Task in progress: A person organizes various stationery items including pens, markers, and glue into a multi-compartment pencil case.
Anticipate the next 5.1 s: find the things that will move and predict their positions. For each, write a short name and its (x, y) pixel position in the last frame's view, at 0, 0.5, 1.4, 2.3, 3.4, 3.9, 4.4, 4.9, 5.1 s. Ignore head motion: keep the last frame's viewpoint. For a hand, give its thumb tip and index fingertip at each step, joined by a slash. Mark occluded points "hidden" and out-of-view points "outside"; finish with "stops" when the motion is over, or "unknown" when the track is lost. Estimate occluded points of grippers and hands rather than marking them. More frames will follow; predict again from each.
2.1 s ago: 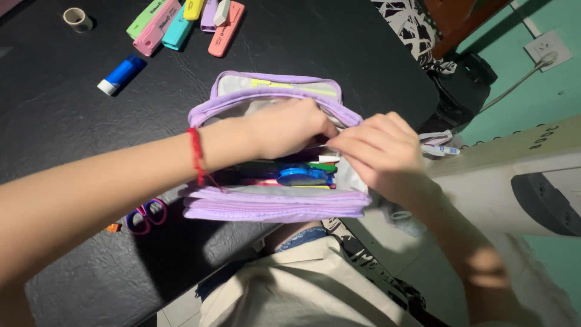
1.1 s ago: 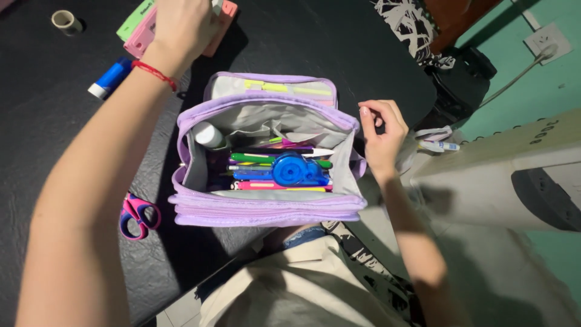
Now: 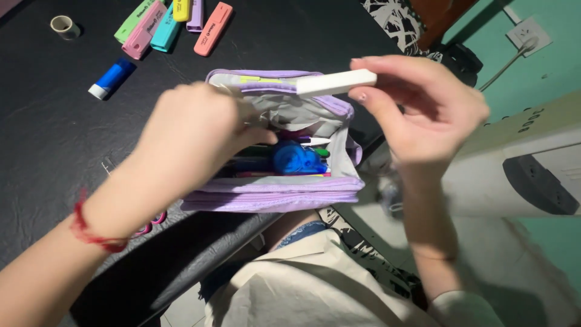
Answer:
white rectangular eraser: (336, 83) (245, 111) hidden (245, 133) hidden hidden hidden hidden hidden
small roll of tape: (64, 27) (64, 27) (64, 27) (64, 27) (338, 121) (296, 117) (292, 119) (287, 122) (284, 124)
left hand: (272, 137)/(236, 130) (229, 125)/(224, 137) (238, 128)/(236, 136) unknown
right hand: (352, 79)/(369, 63) (251, 109)/(239, 99) (255, 123)/(245, 122) (394, 106)/(359, 98) (342, 119)/(347, 109) (304, 117)/(297, 113) (306, 131)/(308, 126) (302, 130)/(305, 133) (300, 141)/(289, 125)

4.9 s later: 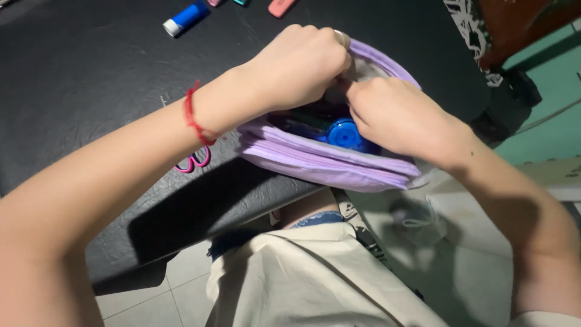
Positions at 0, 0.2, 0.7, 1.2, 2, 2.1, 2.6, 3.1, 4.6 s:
lilac multi-compartment pencil case: (334, 121) (328, 112) (328, 112) (328, 112) (328, 112) (328, 112) (328, 112) (328, 112) (319, 113)
pink and blue scissors: (188, 151) (188, 151) (182, 136) (154, 133) (341, 82) (336, 90) (301, 58) stops
thin pencil lead tube with orange cap: (130, 134) (130, 134) (130, 134) (130, 134) (130, 134) (130, 134) (130, 134) (138, 156) hidden
left hand: (326, 72)/(324, 77) (282, 68)/(266, 73) (186, 178)/(210, 155) (144, 157)/(150, 155) (316, 95)/(321, 77) (317, 100)/(323, 84) (291, 66)/(279, 61) (112, 154)/(128, 148) (298, 190)/(320, 172)
right hand: (364, 104)/(363, 108) (368, 109)/(359, 91) (403, 191)/(392, 182) (388, 234)/(383, 225) (435, 225)/(429, 212) (442, 223)/(437, 212) (455, 207)/(447, 198) (444, 204)/(436, 194) (402, 190)/(426, 186)

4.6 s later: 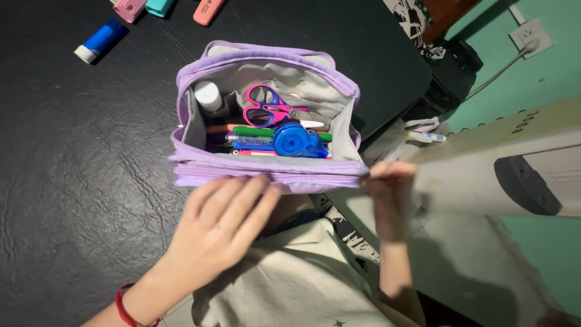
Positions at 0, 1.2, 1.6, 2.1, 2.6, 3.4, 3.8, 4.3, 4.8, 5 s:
lilac multi-compartment pencil case: (270, 123) (266, 104) (263, 100) (231, 100) (211, 104) (209, 106) (214, 116) (216, 132) stops
thin pencil lead tube with orange cap: hidden (370, 137) (364, 143) (320, 161) (333, 178) (265, 195) (331, 238) (315, 215) stops
left hand: (254, 212)/(274, 189) (181, 165)/(169, 165) (161, 148)/(155, 173) (249, 158)/(244, 148) (242, 167)/(228, 178) (202, 175)/(211, 166) (194, 170)/(203, 173) (187, 226)/(193, 230) (194, 232)/(199, 233) (199, 234)/(197, 235)
right hand: (365, 183)/(386, 176) (319, 166)/(361, 142) (315, 152)/(359, 148) (288, 161)/(317, 159) (279, 202)/(320, 178) (240, 177)/(260, 197) (305, 210)/(321, 220) (301, 198)/(310, 203) (299, 194)/(314, 201) (302, 208)/(313, 204)

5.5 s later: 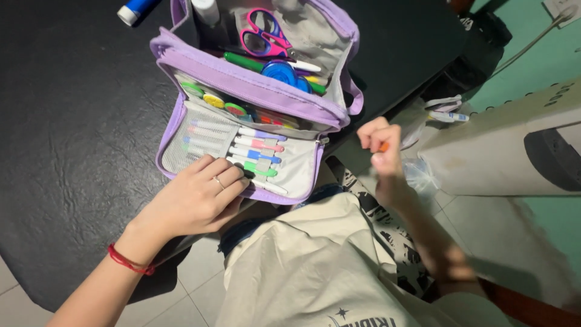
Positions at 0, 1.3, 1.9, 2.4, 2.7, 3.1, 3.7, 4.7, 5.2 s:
lilac multi-compartment pencil case: (256, 89) (252, 88) (250, 85) (253, 82) (259, 82) (255, 87) (238, 102) (117, 123) (120, 141)
thin pencil lead tube with orange cap: (383, 147) (318, 127) (310, 124) (320, 124) (210, 78) (65, 155) (102, 180) (197, 247) (267, 125)
left hand: (245, 197)/(236, 192) (299, 127)/(293, 131) (302, 126)/(292, 123) (321, 123)/(312, 118) (248, 89)/(224, 91) (86, 158)/(64, 160) (268, 236)/(283, 242) (164, 301)/(181, 300) (83, 168)/(46, 187)
right hand: (368, 155)/(375, 154) (312, 130)/(322, 126) (342, 144)/(352, 142) (324, 147)/(322, 139) (328, 146)/(326, 139) (365, 92)/(363, 67) (313, 127)/(320, 130) (217, 222)/(194, 238) (266, 140)/(265, 131)

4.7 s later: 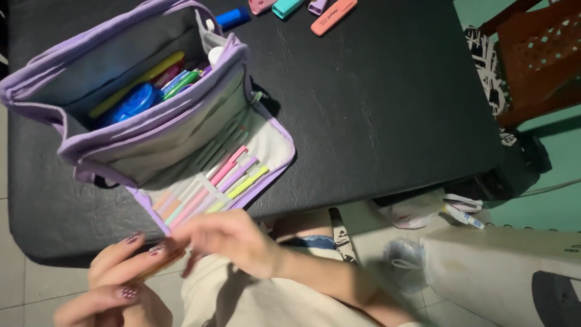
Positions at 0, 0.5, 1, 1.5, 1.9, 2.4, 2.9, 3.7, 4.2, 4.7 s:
lilac multi-compartment pencil case: (154, 118) (151, 127) (125, 132) (128, 128) (133, 136) (132, 130) (136, 126) (125, 131) stops
thin pencil lead tube with orange cap: (168, 257) (282, 167) (337, 94) (323, 96) (308, 99) (275, 105) (275, 105) (333, 81) (183, 116) hidden
blue glue stick with white base: (228, 20) (228, 20) (228, 20) (212, 21) (159, 96) (31, 185) (84, 174) (103, 171) stops
left hand: (112, 299)/(129, 303) (109, 138)/(71, 144) (55, 161)/(15, 164) (111, 166)/(115, 175) (65, 186)/(99, 189) (48, 203)/(79, 195) (59, 186)/(83, 180) (180, 147)/(189, 140) (201, 142)/(198, 148) (194, 145)/(198, 147)
right hand: (197, 241)/(171, 244) (276, 181)/(279, 172) (342, 107)/(349, 96) (240, 24)/(214, 7) (210, 107)/(206, 80) (73, 171)/(31, 177) (169, 176)/(109, 168) (336, 86)/(338, 84) (213, 103)/(192, 102) (198, 107)/(202, 112)

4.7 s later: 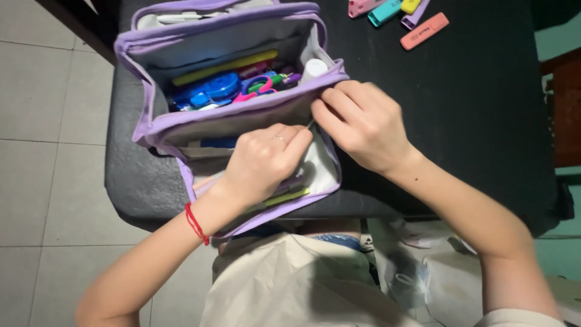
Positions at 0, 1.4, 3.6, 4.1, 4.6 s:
lilac multi-compartment pencil case: (234, 107) (242, 90) (234, 121) (243, 116) (243, 112)
pink and blue scissors: (252, 89) (252, 89) (393, 123) (315, 130) (298, 134)
blue glue stick with white base: (214, 143) (214, 143) (214, 143) (240, 150) (235, 161)
left hand: (306, 135)/(303, 137) (263, 173)/(263, 173) (215, 161)/(225, 165) (210, 158)/(230, 136) (195, 172)/(225, 157)
right hand: (322, 101)/(318, 105) (315, 102)/(308, 83) (453, 126)/(419, 111) (324, 110)/(326, 117) (300, 115)/(311, 116)

